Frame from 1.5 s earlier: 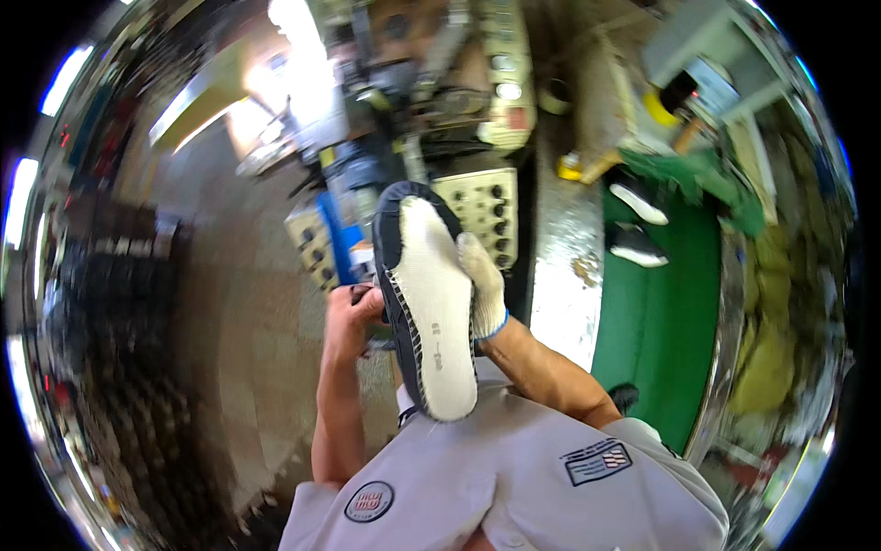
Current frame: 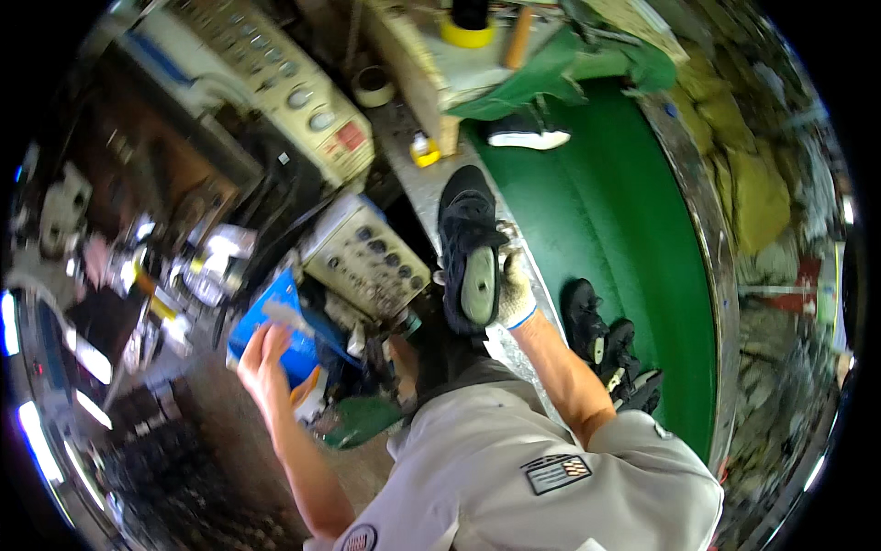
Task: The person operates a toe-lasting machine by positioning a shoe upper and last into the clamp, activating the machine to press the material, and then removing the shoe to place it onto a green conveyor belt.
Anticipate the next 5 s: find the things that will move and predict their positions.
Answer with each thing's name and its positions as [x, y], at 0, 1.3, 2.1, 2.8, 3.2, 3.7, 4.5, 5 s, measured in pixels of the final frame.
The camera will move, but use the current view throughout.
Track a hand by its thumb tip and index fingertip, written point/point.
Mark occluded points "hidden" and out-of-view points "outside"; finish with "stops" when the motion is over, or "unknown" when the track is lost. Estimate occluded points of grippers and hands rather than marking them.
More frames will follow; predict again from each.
black shoe on last with white insole: [469, 248] [219, 328] [227, 321] [228, 317] [226, 320] [235, 314] [250, 308] [250, 308]
left hand: [272, 334]/[274, 324] [216, 332]/[234, 313] [225, 332]/[242, 310] [222, 324]/[233, 302] [211, 327]/[237, 312] [224, 326]/[238, 303] [357, 375]/[336, 363] [282, 448]/[279, 429]
right hand: [501, 252]/[467, 244] [232, 293]/[232, 289] [243, 292]/[242, 299] [242, 286]/[242, 296] [244, 291]/[241, 292] [247, 291]/[249, 298] [403, 285]/[401, 276] [364, 330]/[355, 313]

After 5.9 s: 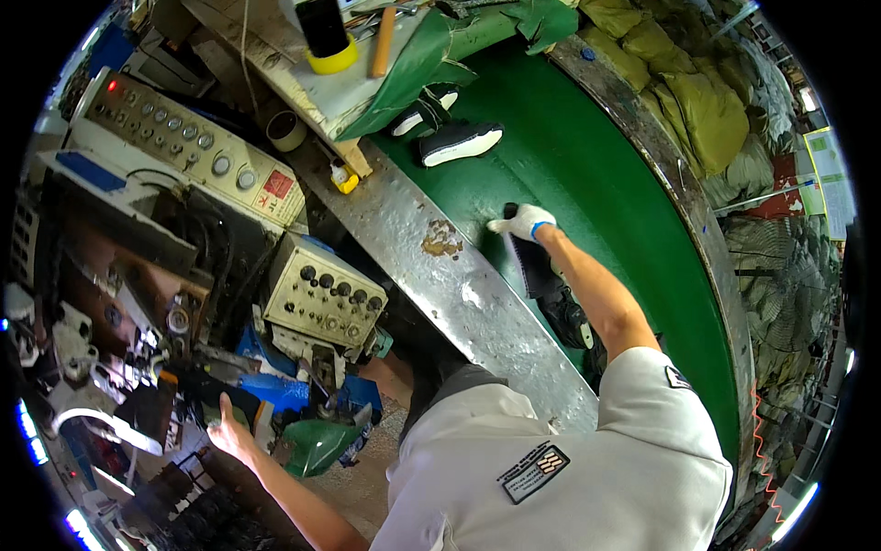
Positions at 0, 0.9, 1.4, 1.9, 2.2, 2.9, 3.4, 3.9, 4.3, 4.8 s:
black shoe on last with white insole: [530, 255] [520, 270] [514, 279] stops
black shoe on last with white insole: [458, 142] [450, 157] [344, 309] [251, 416] [243, 427] [237, 429] [240, 423] [236, 429] [258, 429] [262, 424]
left hand: [222, 396]/[221, 412] [251, 469]/[246, 468] [285, 349]/[263, 327] [258, 429]/[240, 414] [250, 442]/[233, 428] [225, 452]/[215, 426] [235, 447]/[214, 420] [229, 452]/[202, 424] [205, 459]/[194, 434] [210, 435]/[198, 404]
right hand: [491, 227]/[508, 217] [450, 151]/[449, 157] [357, 350]/[349, 291] [301, 408]/[258, 365] [290, 414]/[241, 377] [293, 425]/[245, 377] [295, 426]/[245, 370] [289, 433]/[239, 371] [291, 463]/[252, 390] [275, 389]/[262, 388]

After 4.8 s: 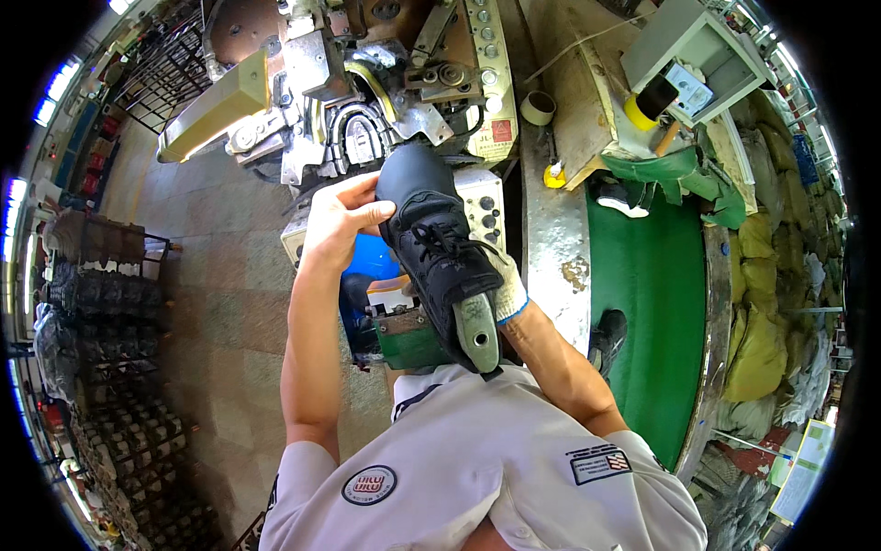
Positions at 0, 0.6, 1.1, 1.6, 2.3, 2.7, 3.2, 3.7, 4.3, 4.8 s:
black shoe on last with white insole: [438, 252] [389, 220] [371, 188] [376, 191] [378, 193] [380, 197] [377, 188] [375, 188] [376, 199] [379, 205]
left hand: [395, 207]/[390, 177] [359, 207]/[351, 193] [342, 183]/[363, 181] [341, 177]/[367, 183] [346, 195]/[375, 196] [350, 200]/[376, 195] [344, 189]/[374, 190] [341, 186]/[371, 191] [341, 187]/[370, 188] [350, 202]/[377, 202]
right hand: [470, 241]/[445, 231] [416, 200]/[398, 193] [396, 171]/[383, 164] [395, 183]/[387, 176] [398, 183]/[386, 180] [401, 179]/[390, 181] [404, 178]/[392, 172] [397, 174]/[387, 170] [398, 172]/[386, 174] [396, 180]/[394, 179]

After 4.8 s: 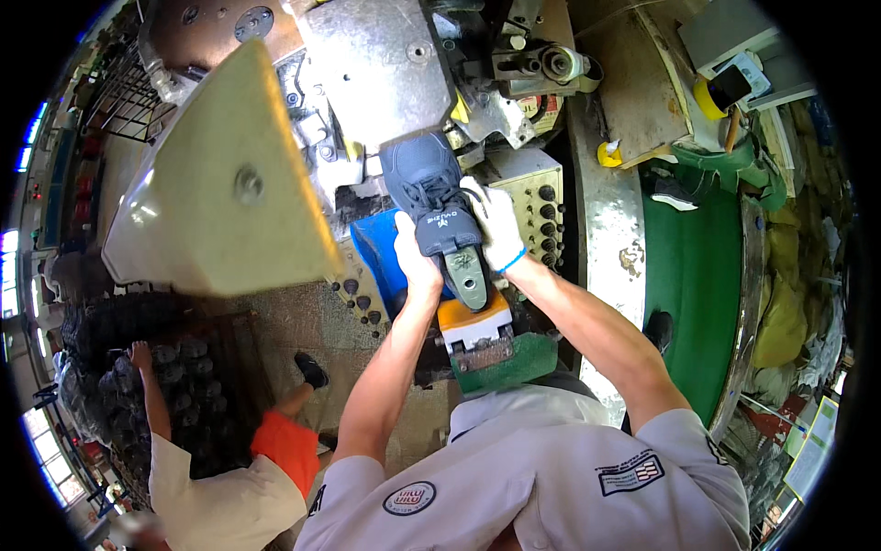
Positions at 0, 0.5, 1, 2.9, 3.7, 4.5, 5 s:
black shoe on last with white insole: hidden hidden hidden [421, 301] [566, 312] [616, 321] [630, 353]
black shoe on last with white insole: [434, 216] [427, 191] [422, 203] [438, 196] [394, 212] [545, 313] [612, 267]
left hand: [399, 220]/[433, 214] [387, 205]/[422, 201] [381, 206]/[418, 206] [450, 330]/[421, 326] [436, 255]/[398, 245] [554, 399]/[620, 368] [642, 298]/[639, 276]
right hand: [461, 191]/[454, 186] [461, 186]/[443, 178] [459, 190]/[439, 183] [606, 278]/[594, 268] [648, 294]/[622, 290] [660, 305]/[648, 300] [693, 352]/[687, 335]

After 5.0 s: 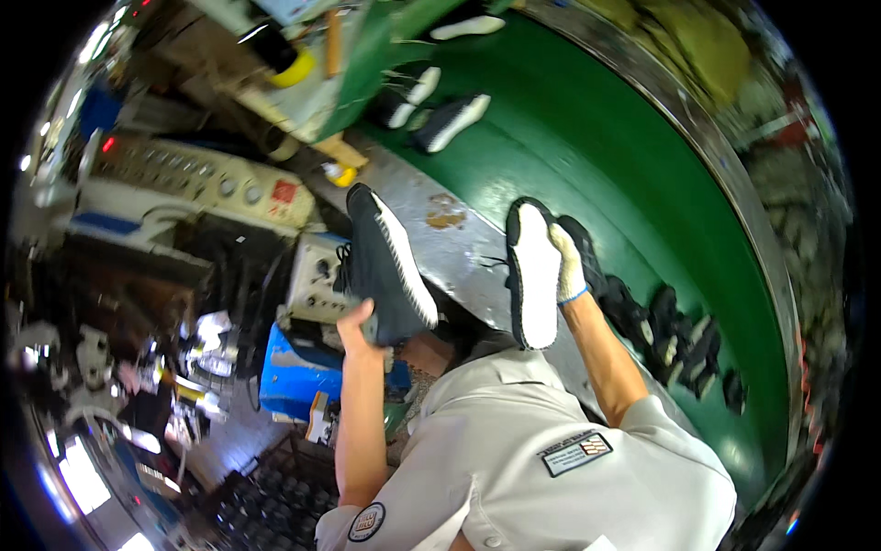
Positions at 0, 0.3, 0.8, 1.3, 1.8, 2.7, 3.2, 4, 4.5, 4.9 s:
black shoe on last with white insole: [533, 273] [552, 279] [543, 277] [546, 276] [621, 239] stops
black shoe on last with white insole: [387, 269] [469, 198] [534, 213] stops
black shoe on last with white insole: [450, 123] [450, 123] [450, 123] [450, 123] [450, 123] [367, 230] [314, 309] [296, 354] [268, 357] [270, 356]
left hand: [371, 304]/[380, 272] [480, 215]/[467, 211] [545, 202]/[553, 216] [547, 199]/[549, 209] [438, 282]/[446, 287] [331, 271]/[334, 285] [257, 388]/[280, 401] [232, 397]/[235, 391] [221, 390]/[217, 385] [239, 400]/[247, 381]
right hand: [552, 232]/[528, 225] [592, 244]/[570, 227] [582, 236]/[564, 213] [581, 225]/[566, 208] [512, 155]/[532, 155] [388, 261]/[366, 219] [320, 371]/[284, 329] [253, 372]/[251, 360] [231, 371]/[227, 359] [237, 366]/[237, 360]

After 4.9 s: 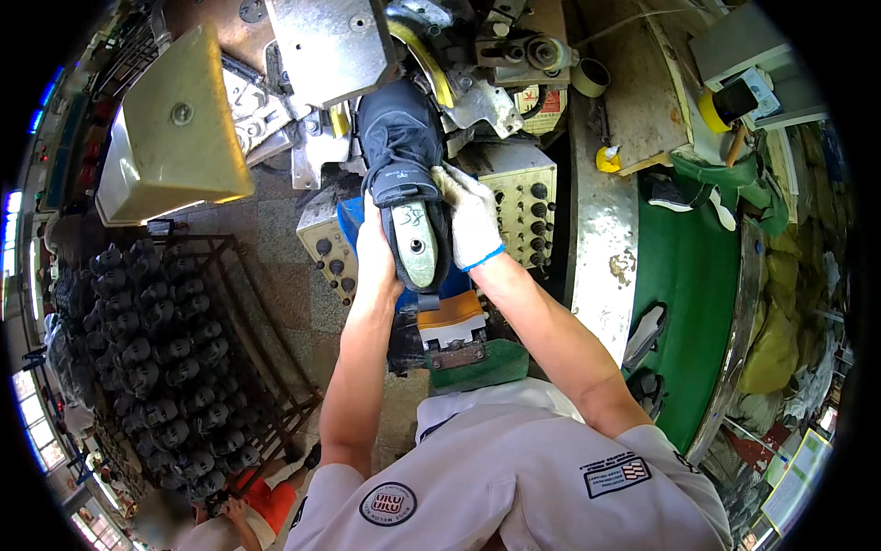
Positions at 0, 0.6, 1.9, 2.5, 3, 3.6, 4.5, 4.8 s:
black shoe on last with white insole: [406, 186] [415, 191] [391, 191] [435, 215] [404, 202] hidden hidden hidden
black shoe on last with white insole: [673, 194] [673, 194] [673, 194] [665, 201] [671, 259] [505, 267] [411, 183] [405, 185]
left hand: [366, 195]/[400, 190] [382, 208]/[408, 201] [415, 215]/[384, 205] [368, 228]/[337, 246] [398, 255]/[381, 226] [427, 202]/[428, 205] [367, 188]/[391, 182] [367, 187]/[400, 183]
right hand: [439, 172]/[427, 162] [435, 186]/[432, 174] [636, 283]/[627, 273] [653, 197]/[656, 216] [658, 274]/[640, 255] [526, 244]/[508, 223] [438, 173]/[434, 153] [436, 172]/[426, 165]

